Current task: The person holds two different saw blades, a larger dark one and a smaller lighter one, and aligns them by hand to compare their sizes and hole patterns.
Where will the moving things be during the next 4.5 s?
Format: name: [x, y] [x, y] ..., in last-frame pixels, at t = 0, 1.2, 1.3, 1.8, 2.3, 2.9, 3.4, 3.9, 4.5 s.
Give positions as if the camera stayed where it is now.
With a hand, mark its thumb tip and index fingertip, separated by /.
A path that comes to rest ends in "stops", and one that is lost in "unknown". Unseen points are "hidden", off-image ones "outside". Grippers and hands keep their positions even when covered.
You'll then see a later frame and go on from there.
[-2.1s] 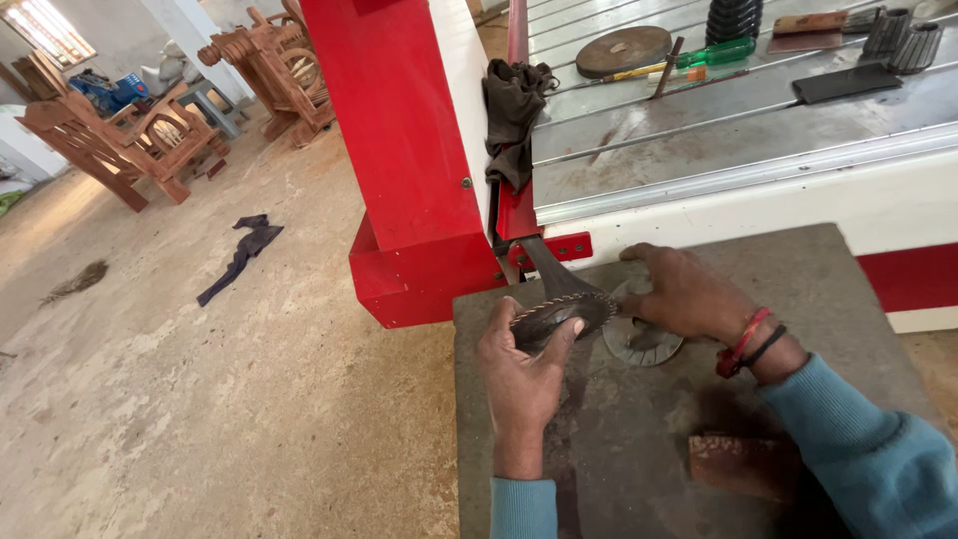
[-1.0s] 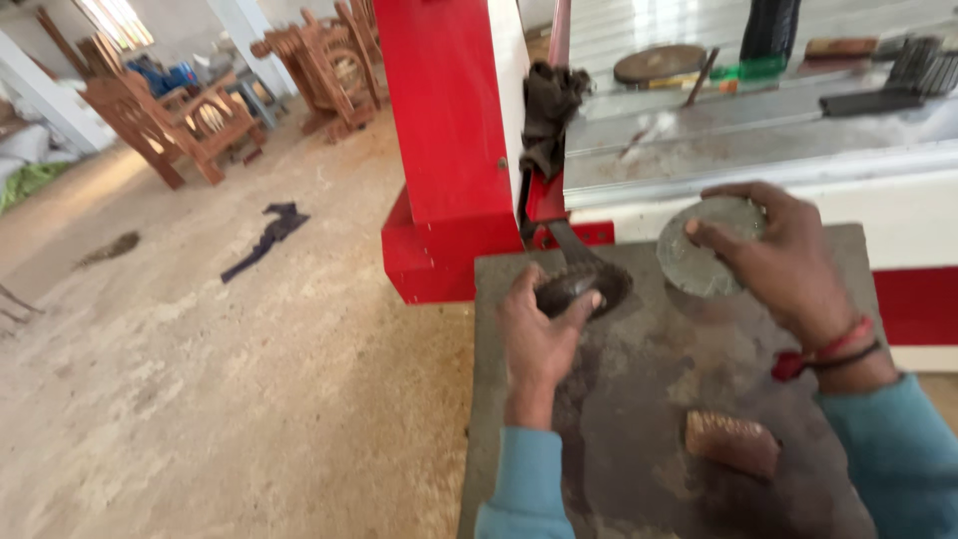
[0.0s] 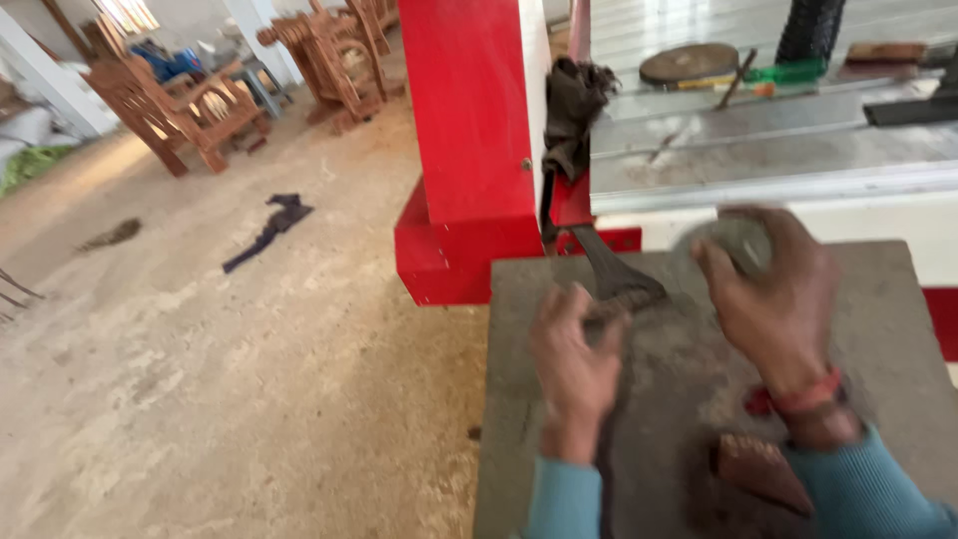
light silver cutting disc: [721, 262] [732, 337] [711, 344] [668, 336] [654, 326] [722, 294] [752, 286] [702, 248] [722, 259]
left hand: [625, 319]/[590, 314] [626, 289]/[586, 296] [630, 290]/[590, 296] [619, 308]/[599, 308] [626, 317]/[601, 306] [624, 306]/[606, 292] [631, 303]/[608, 286] [632, 306]/[606, 290] [617, 311]/[594, 309]
right hand: [706, 245]/[730, 216] [708, 302]/[704, 294] [688, 299]/[691, 311] [658, 279]/[644, 295] [665, 281]/[640, 292] [712, 266]/[743, 227] [737, 263]/[757, 232] [685, 226]/[700, 202] [706, 234]/[714, 213]

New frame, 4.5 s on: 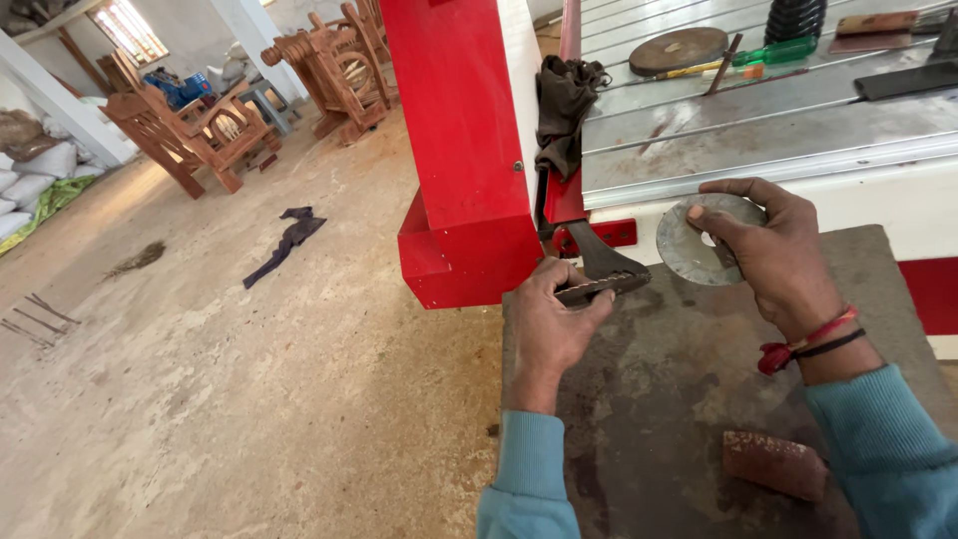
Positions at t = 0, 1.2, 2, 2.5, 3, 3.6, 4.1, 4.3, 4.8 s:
light silver cutting disc: [711, 238] [751, 265] [717, 269] [712, 268] [707, 259] [700, 264] [696, 255] [707, 271] [698, 258]
left hand: [609, 297]/[587, 297] [618, 288]/[597, 285] [624, 288]/[600, 273] [623, 291]/[599, 278] stops
right hand: [693, 214]/[701, 192] [728, 236]/[752, 216] [697, 248]/[716, 222] [694, 242]/[716, 216] [691, 229]/[715, 207] [689, 232]/[713, 214] [692, 225]/[710, 210] [702, 241]/[720, 224] [694, 229]/[714, 214]

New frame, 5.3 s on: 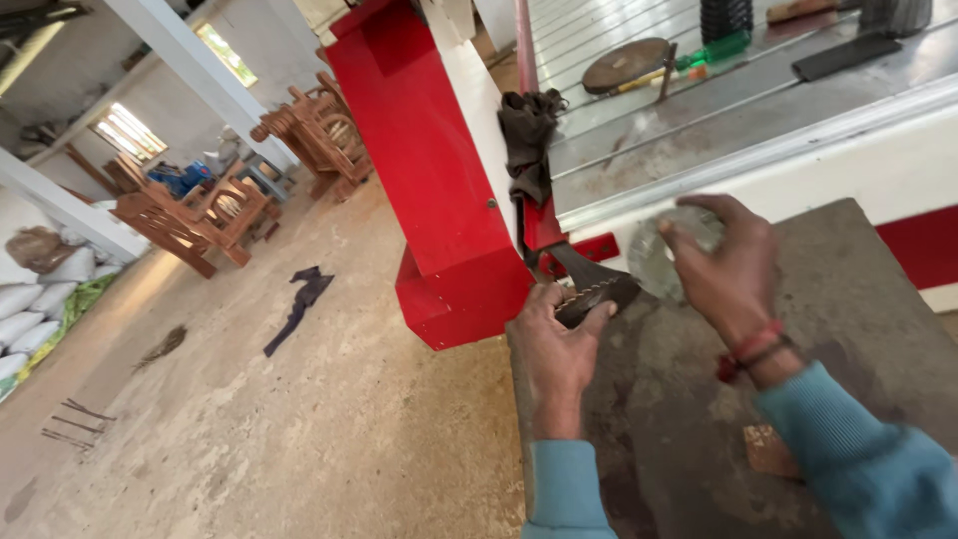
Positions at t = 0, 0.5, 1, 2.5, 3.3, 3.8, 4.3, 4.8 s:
light silver cutting disc: [677, 253] [679, 253] [681, 257] [715, 250] [661, 238] [696, 263] [686, 268] [660, 245]
left hand: [613, 308]/[585, 290] [612, 309]/[580, 301] [600, 299]/[571, 318] [607, 308]/[585, 290] [612, 308]/[591, 303] [613, 305]/[591, 292] [609, 307]/[591, 297] [609, 305]/[591, 287]
right hand: [667, 229]/[686, 207] [665, 220]/[684, 195] [672, 232]/[690, 213] [702, 219]/[718, 193] [639, 214]/[653, 190] [679, 237]/[691, 211] [670, 238]/[684, 214] [649, 215]/[662, 193]

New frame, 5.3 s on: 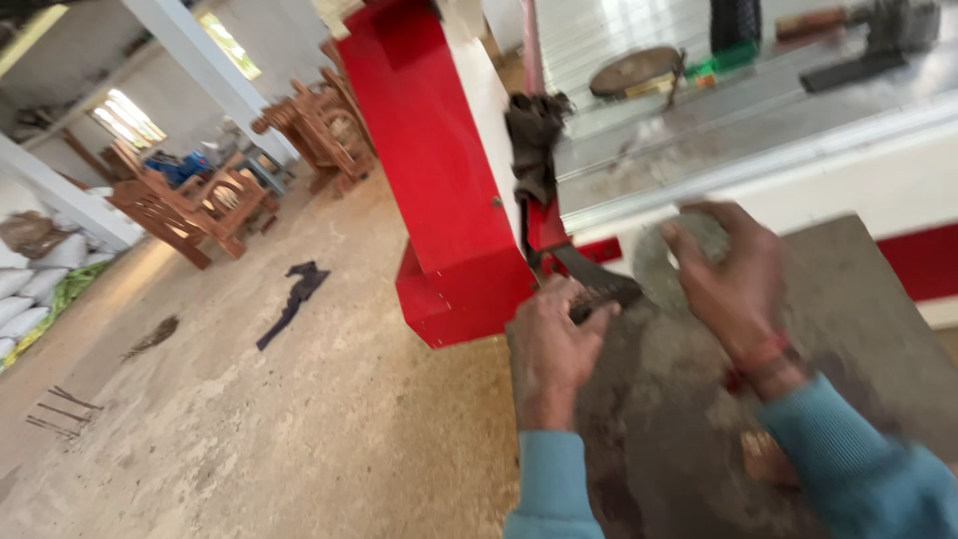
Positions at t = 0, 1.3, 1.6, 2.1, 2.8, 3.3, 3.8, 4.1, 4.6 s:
light silver cutting disc: [681, 260] [677, 251] [684, 253] [698, 264] [699, 268] [683, 253] [699, 265] [695, 261] [685, 256]
right hand: [667, 225]/[685, 204] [670, 222]/[685, 205] [674, 220]/[690, 197] [687, 227]/[701, 201] [696, 241]/[705, 219] [680, 228]/[693, 208] [695, 239]/[705, 214] [690, 230]/[701, 207] [682, 227]/[692, 205]

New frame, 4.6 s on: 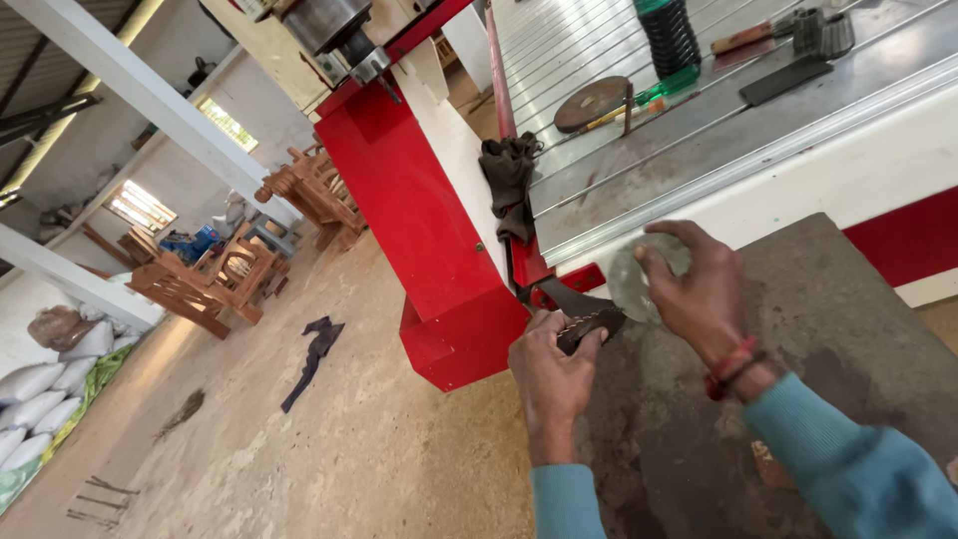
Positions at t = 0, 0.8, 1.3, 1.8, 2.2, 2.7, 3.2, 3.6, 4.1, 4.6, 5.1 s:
light silver cutting disc: [650, 275] [643, 272] [665, 286] [642, 270] [643, 272] [660, 280] [641, 265] [650, 274] [670, 283] [643, 265] [668, 284]
right hand: [641, 249]/[649, 227] [634, 250]/[643, 228] [655, 257]/[663, 234] [635, 244]/[644, 224] [632, 241]/[641, 221] [652, 246]/[659, 230] [642, 251]/[649, 231] [642, 247]/[650, 225] [658, 248]/[671, 228] [638, 244]/[645, 226] [659, 254]/[666, 231]

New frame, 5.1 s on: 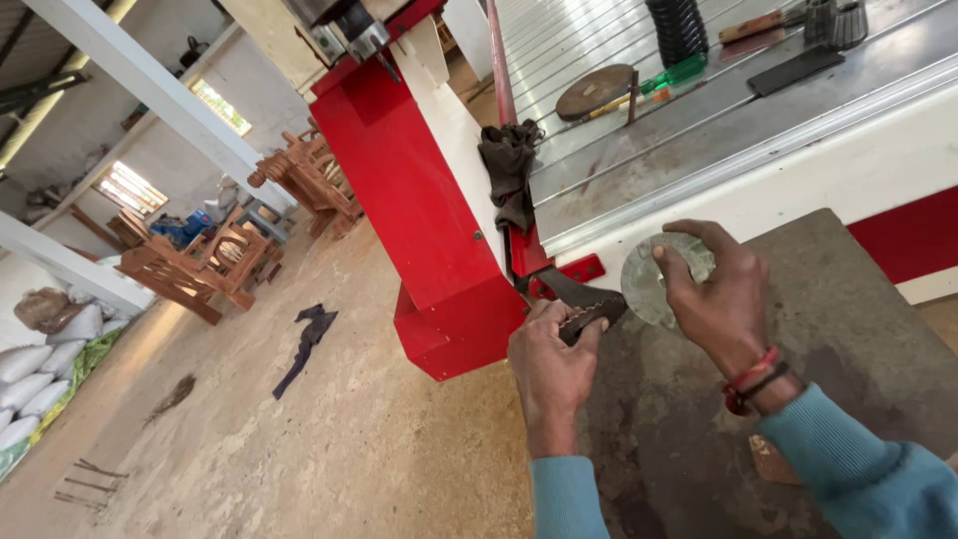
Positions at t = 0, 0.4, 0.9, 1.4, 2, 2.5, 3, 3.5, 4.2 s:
light silver cutting disc: [668, 279] [667, 277] [644, 264] [668, 279] [642, 264] [729, 261] [690, 283] [661, 281] [638, 247]
left hand: [602, 323]/[587, 315] [603, 324]/[587, 319] [604, 325]/[585, 327] [602, 322]/[584, 322] [606, 325]/[587, 319] [603, 326]/[587, 329] [605, 328]/[587, 323] [599, 323]/[575, 315] [599, 315]/[570, 302]
right hand: [659, 248]/[667, 225] [655, 240]/[664, 214] [640, 240]/[647, 222] [661, 255]/[669, 230] [640, 233]/[648, 213] [734, 230]/[740, 216] [672, 258]/[687, 232] [639, 266]/[652, 230] [618, 224]/[633, 197]

